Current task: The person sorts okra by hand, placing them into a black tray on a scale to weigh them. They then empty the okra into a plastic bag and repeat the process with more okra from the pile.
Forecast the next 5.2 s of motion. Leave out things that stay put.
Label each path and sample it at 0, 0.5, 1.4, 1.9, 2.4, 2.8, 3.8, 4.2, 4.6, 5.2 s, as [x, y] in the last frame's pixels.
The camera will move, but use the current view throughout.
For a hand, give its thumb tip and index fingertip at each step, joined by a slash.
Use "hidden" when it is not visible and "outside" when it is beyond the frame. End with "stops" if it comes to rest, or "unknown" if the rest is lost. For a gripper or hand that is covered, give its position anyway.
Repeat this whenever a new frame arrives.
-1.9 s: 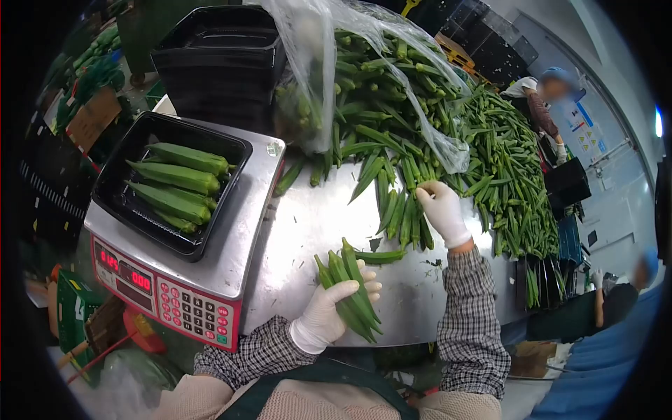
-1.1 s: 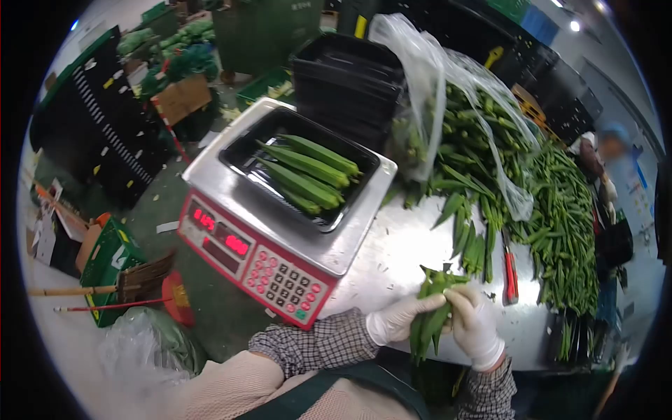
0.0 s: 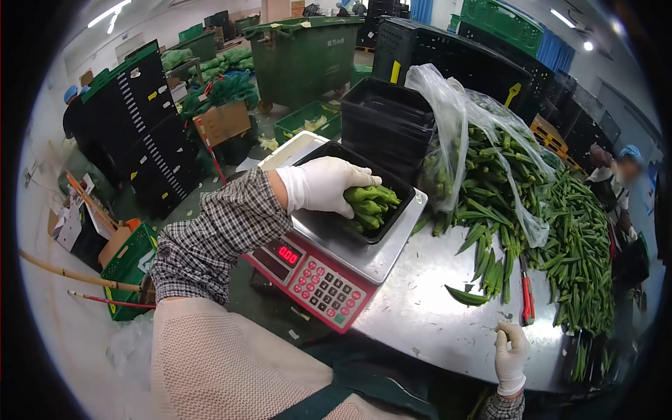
black plastic tray: [357, 196] [357, 196] [357, 196] [344, 193] [571, 329] [587, 355] stops
black plastic tray: hidden hidden hidden hidden [399, 116] [390, 105] [368, 204] stops
bunch of green okra: [370, 202] [356, 176] [294, 84] [356, 104] [367, 107] [365, 81] [366, 217] stops
bunch of green okra: hidden hidden hidden hidden hidden hidden hidden [492, 296] [485, 327] [457, 302]
left hand: [348, 214]/[378, 181] [360, 193]/[360, 174] [301, 101]/[296, 81] [385, 111]/[393, 95] [374, 113]/[382, 107] [375, 94]/[383, 85] [412, 258]/[431, 208] [457, 358]/[467, 345] [479, 332]/[488, 317] [470, 293]/[475, 307]
right hand: [499, 335]/[500, 327] [493, 333]/[494, 327] [455, 295]/[455, 285] [401, 215]/[397, 231] [578, 356]/[574, 357] [587, 383]/[582, 385] [486, 308]/[486, 299] [502, 312]/[494, 315] [512, 318]/[506, 317] [536, 287]/[529, 287]

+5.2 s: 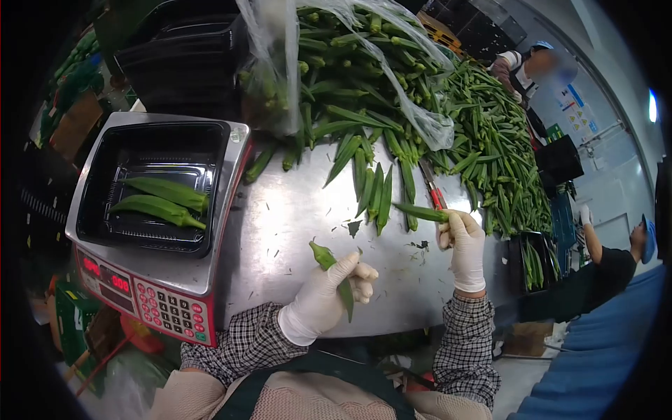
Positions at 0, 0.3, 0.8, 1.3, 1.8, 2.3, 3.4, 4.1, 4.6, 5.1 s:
bunch of green okra: [334, 273] [336, 275] [341, 263] [336, 264] [337, 263] [356, 277] [343, 263] [347, 263] [359, 274] [342, 258]
left hand: [349, 255]/[364, 272] [360, 258]/[376, 260] [361, 266]/[366, 257] [350, 262]/[354, 250] [353, 263]/[357, 249] [376, 290]/[391, 273] [355, 265]/[362, 247] [360, 265]/[366, 249] [369, 273]/[380, 260] [355, 266]/[364, 247]
right hand: [453, 214]/[443, 214] [435, 229]/[424, 237] [417, 184]/[421, 185] [404, 232]/[408, 220] [429, 209]/[434, 201] [411, 266]/[404, 246] [440, 237]/[428, 230] [436, 212]/[427, 208] [415, 264]/[404, 270] [337, 150]/[348, 133]

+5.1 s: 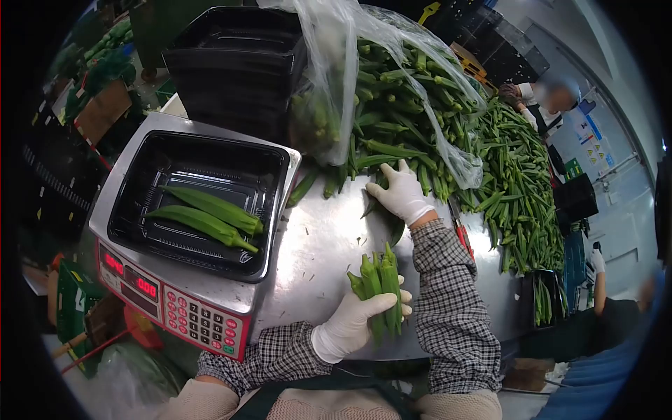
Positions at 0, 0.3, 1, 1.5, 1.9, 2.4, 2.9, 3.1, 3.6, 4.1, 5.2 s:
bunch of green okra: [379, 289] [381, 296] [378, 289] [376, 290] [375, 290] [383, 297] [375, 286] [379, 289] [388, 287] [271, 357] [208, 205]
left hand: [392, 297]/[399, 279] [394, 302]/[402, 283] [394, 295]/[399, 278] [390, 295]/[397, 278] [389, 293]/[397, 281] [397, 315]/[396, 275] [384, 292]/[397, 277] [388, 295]/[402, 281] [399, 310]/[407, 289] outside/[284, 369] [356, 397]/[353, 341]
right hand: [376, 183]/[387, 167] [415, 225]/[412, 218] [435, 237]/[420, 236] [415, 292]/[408, 268] [431, 240]/[431, 234] [464, 270]/[456, 262] [388, 191]/[393, 186] [429, 218]/[427, 222] [392, 337]/[408, 309] [411, 379]/[424, 345] [421, 336]/[418, 317]

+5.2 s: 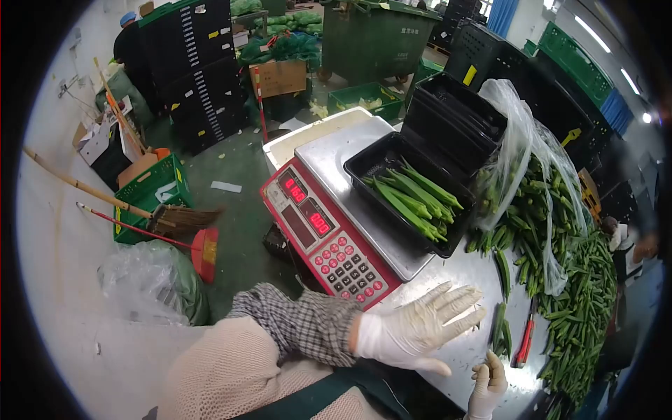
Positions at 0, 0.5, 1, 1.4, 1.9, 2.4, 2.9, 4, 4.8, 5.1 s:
black plastic tray: [410, 193] [410, 193] [410, 193] [410, 193] [410, 193] [418, 192] [558, 373] [561, 419] stops
black plastic tray: hidden hidden hidden hidden hidden hidden [467, 116] [411, 179] [412, 170] [412, 170]
bunch of green okra: [418, 202] [418, 202] [418, 202] [418, 202] [418, 202] [421, 201] [555, 375] outside stops
single okra pod: [499, 328] [499, 328] [505, 320] [477, 339] hidden hidden hidden hidden hidden hidden
left hand: [448, 367]/[481, 313] [472, 395]/[512, 317] [473, 374]/[494, 311] [462, 356]/[485, 331] [432, 163]/[459, 147] [478, 115]/[511, 86] [452, 111]/[458, 109] [371, 187]/[384, 183] [472, 352]/[486, 344] [482, 360]/[492, 350]
right hand: [482, 369]/[488, 353] [499, 379]/[508, 370] [492, 341]/[497, 342] [461, 366]/[464, 354] [551, 342]/[582, 323] [451, 229]/[448, 245] [545, 409]/[537, 409] outside [547, 403]/[547, 405] [553, 410]/[550, 410]

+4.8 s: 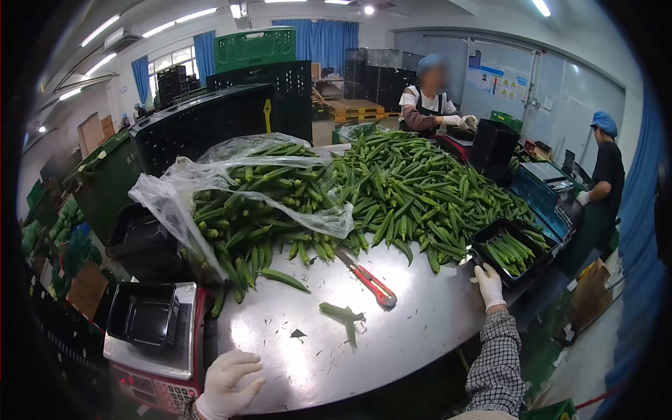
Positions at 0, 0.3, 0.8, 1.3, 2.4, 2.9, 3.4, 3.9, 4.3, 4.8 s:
black plastic tray: [509, 252] [518, 241] stops
clear plastic bag of okra: [247, 194] [247, 194] [247, 194] [250, 184] [255, 161] [235, 173] [246, 174] [241, 174] [241, 172] [248, 166]
bunch of green okra: [510, 253] [520, 243] stops
left hand: [264, 381]/[260, 369] [291, 373]/[286, 360] [337, 280]/[325, 263] [226, 202]/[225, 160] [230, 99]/[237, 99] [243, 100]/[241, 101] [241, 148]/[235, 126] [261, 147]/[263, 149] [290, 182]/[292, 181] [292, 179]/[294, 176]
right hand: [475, 268]/[481, 265] [495, 255]/[494, 256] [437, 243]/[437, 241] [307, 245]/[311, 207] [274, 110]/[293, 81] [261, 129]/[261, 133] [255, 129]/[255, 125] [263, 142]/[261, 138] [322, 194]/[321, 188] [280, 148]/[278, 151]

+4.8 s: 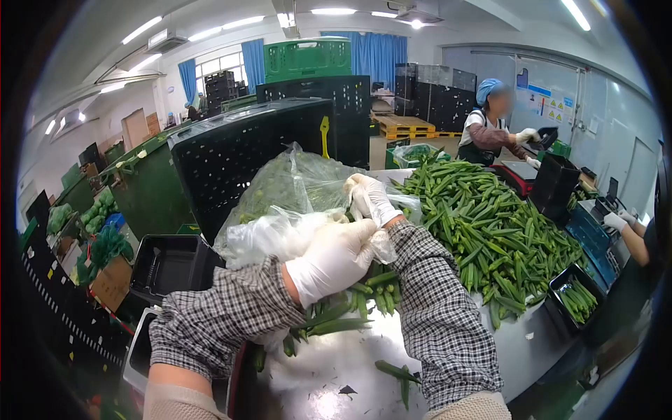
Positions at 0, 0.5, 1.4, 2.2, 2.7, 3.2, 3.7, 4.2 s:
clear plastic bag of okra: [310, 205] [304, 208] [293, 220] [312, 209] [293, 205] [276, 210] stops
left hand: [376, 243]/[377, 239] [248, 173]/[239, 169] [235, 126]/[234, 128] [308, 206]/[302, 198] [308, 187]/[294, 188] [325, 214]/[304, 209] [329, 227]/[303, 221] [333, 239]/[307, 223]
right hand: [346, 182]/[343, 184] [374, 162]/[379, 163] [358, 291]/[368, 281] [372, 203]/[374, 204] [330, 195]/[335, 193] [326, 206]/[344, 189] [325, 219]/[346, 206] [333, 231]/[349, 218]

